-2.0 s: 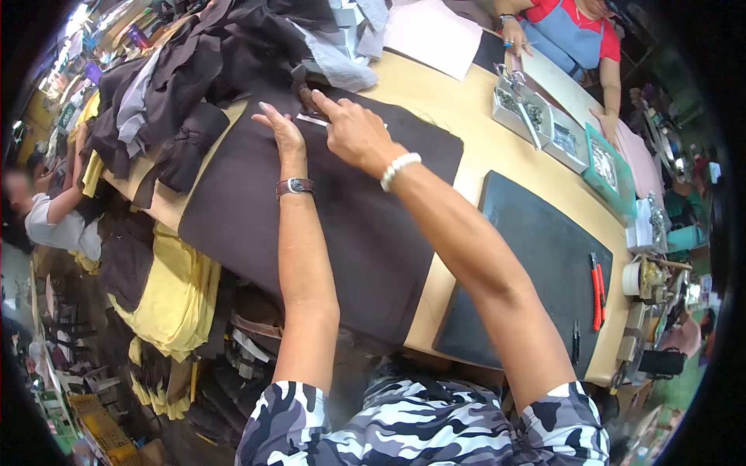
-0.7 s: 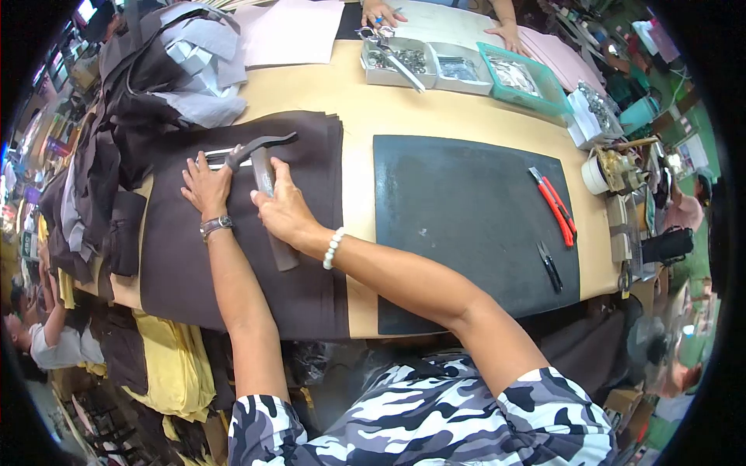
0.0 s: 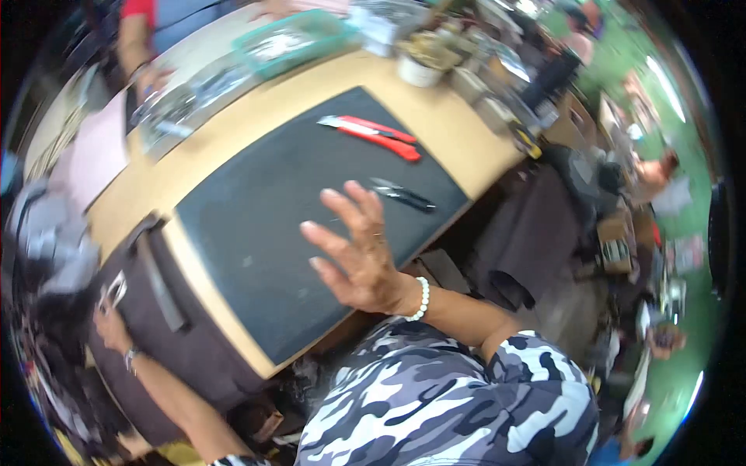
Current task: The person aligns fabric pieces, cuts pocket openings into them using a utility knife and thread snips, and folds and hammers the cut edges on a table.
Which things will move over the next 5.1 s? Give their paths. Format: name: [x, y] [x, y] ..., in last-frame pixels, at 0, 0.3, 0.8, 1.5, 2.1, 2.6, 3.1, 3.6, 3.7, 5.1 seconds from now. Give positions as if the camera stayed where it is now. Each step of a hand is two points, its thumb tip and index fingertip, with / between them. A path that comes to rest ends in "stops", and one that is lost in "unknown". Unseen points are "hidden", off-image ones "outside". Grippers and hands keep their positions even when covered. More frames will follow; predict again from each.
dark brown fabric panel with white pocket frame: hidden hidden hidden [559, 179] [559, 179] [544, 195] [538, 189] [563, 186] [566, 184] [545, 207]
stack of dark brown fabric panels: [527, 239] [527, 239] [527, 239] [545, 234] [551, 233] [551, 233] [554, 221] [555, 226] [555, 227] [553, 234]
left hand: [106, 296]/[95, 304] [89, 296]/[80, 277] [382, 206]/[374, 160] [510, 225]/[490, 220] [541, 248]/[533, 246] [516, 188]/[510, 179] [511, 182]/[507, 183] [526, 188]/[521, 187] [528, 189]/[523, 188] [529, 198]/[515, 206]
right hand: [322, 262]/[309, 226] [502, 210]/[523, 199] [514, 221]/[538, 211] [538, 237]/[554, 220] [538, 231]/[539, 226] [537, 235]/[538, 228] [539, 233]/[541, 226] [541, 227]/[545, 218] [541, 227]/[546, 218] [541, 212]/[552, 209]

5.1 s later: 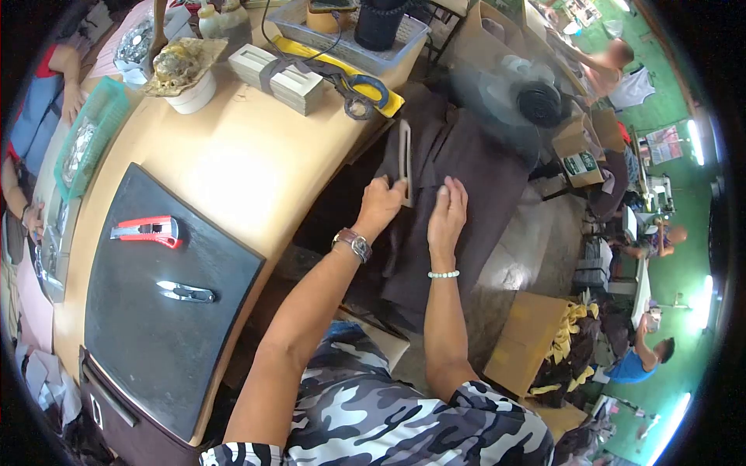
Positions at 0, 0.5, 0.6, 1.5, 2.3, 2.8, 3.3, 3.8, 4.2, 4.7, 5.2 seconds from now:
dark brown fabric panel with white pocket frame: [408, 210] [409, 207] [421, 195] [437, 183] [420, 179] [413, 169] [417, 145] [415, 139] [377, 140] [449, 161] [448, 217]
stack of dark brown fabric panels: [460, 216] [459, 218] [464, 218] [463, 206] [463, 206] [463, 206] [463, 206] [463, 206] [463, 206] [436, 180] [409, 155]
left hand: [407, 178]/[392, 191] [403, 174]/[394, 182] [423, 194]/[409, 200] [439, 223]/[435, 207] [393, 199]/[396, 168] [387, 193]/[393, 177] [390, 189]/[390, 174] [391, 203]/[389, 192] [370, 223]/[364, 211] [397, 176]/[386, 161] [408, 169]/[398, 171]
right hand: [432, 191]/[453, 177] [447, 203]/[448, 180] [446, 200]/[447, 186] [456, 193]/[450, 180] [406, 190]/[424, 171] [398, 195]/[401, 181] [397, 188]/[399, 166] [378, 228]/[366, 186] [358, 279]/[347, 198] [413, 238]/[419, 202] [470, 261]/[458, 250]

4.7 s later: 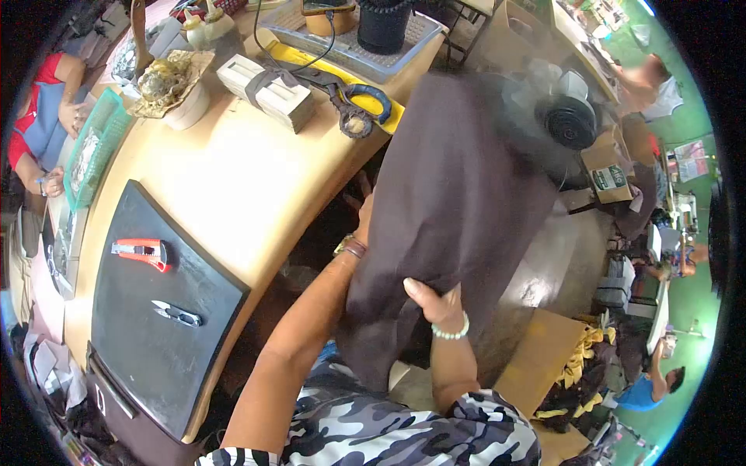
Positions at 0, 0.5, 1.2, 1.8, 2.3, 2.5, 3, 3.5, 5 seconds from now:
dark brown fabric panel with white pocket frame: [431, 221] [457, 249] [473, 252] [478, 239] [455, 257] [452, 263] [417, 237] [373, 204] [193, 349]
stack of dark brown fabric panels: [448, 203] [419, 173] [424, 188] [425, 192] [431, 191] [442, 191] [459, 225] [474, 257] [455, 241]
left hand: [405, 197]/[393, 179] [416, 191]/[406, 191] [415, 206]/[409, 189] [411, 202]/[407, 196] [406, 201]/[412, 187] [421, 206]/[421, 197] [410, 228]/[402, 202] [351, 261]/[349, 243] [450, 231]/[411, 183]
right hand: [405, 282]/[414, 242] [480, 293]/[468, 279] [484, 296]/[471, 280] [489, 268]/[491, 264] [469, 256]/[472, 251] [470, 255]/[467, 252] [366, 295]/[360, 280] [309, 258]/[314, 207] unknown

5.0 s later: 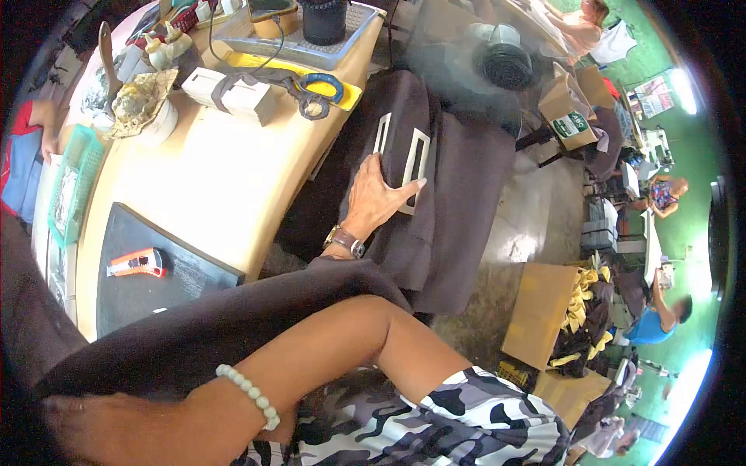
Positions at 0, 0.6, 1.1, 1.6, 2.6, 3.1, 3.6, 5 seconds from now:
dark brown fabric panel with white pocket frame: [198, 332] [178, 318] [368, 308] [374, 303] [403, 301] [285, 297] [203, 346] [163, 416]
stack of dark brown fabric panels: [425, 198] [419, 192] [418, 172] [425, 173] [423, 193] stops
left hand: [417, 186]/[373, 152] [408, 192]/[406, 164] [442, 200]/[444, 181] [470, 214]/[470, 198] [431, 246]/[413, 212] [257, 456]/[256, 410] [214, 446]/[208, 442] [113, 421]/[98, 422]

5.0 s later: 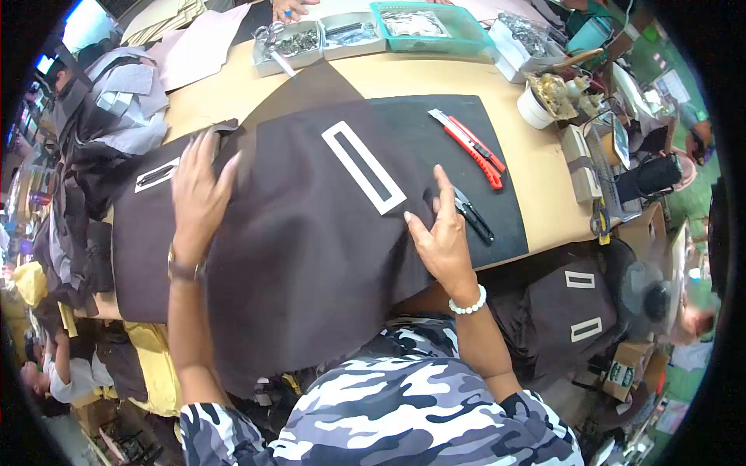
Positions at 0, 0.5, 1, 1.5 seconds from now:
dark brown fabric panel with white pocket frame: [309, 233] [295, 218] [307, 216] [312, 214]
black thread snips: [472, 216] [472, 216] [472, 216] [486, 222]
left hand: [234, 158]/[208, 132] [137, 153]/[135, 144] [295, 162]/[292, 124] [403, 273]/[409, 229]
right hand: [414, 213]/[443, 166] [431, 223]/[426, 203] [418, 223]/[423, 200] [489, 227]/[495, 218]

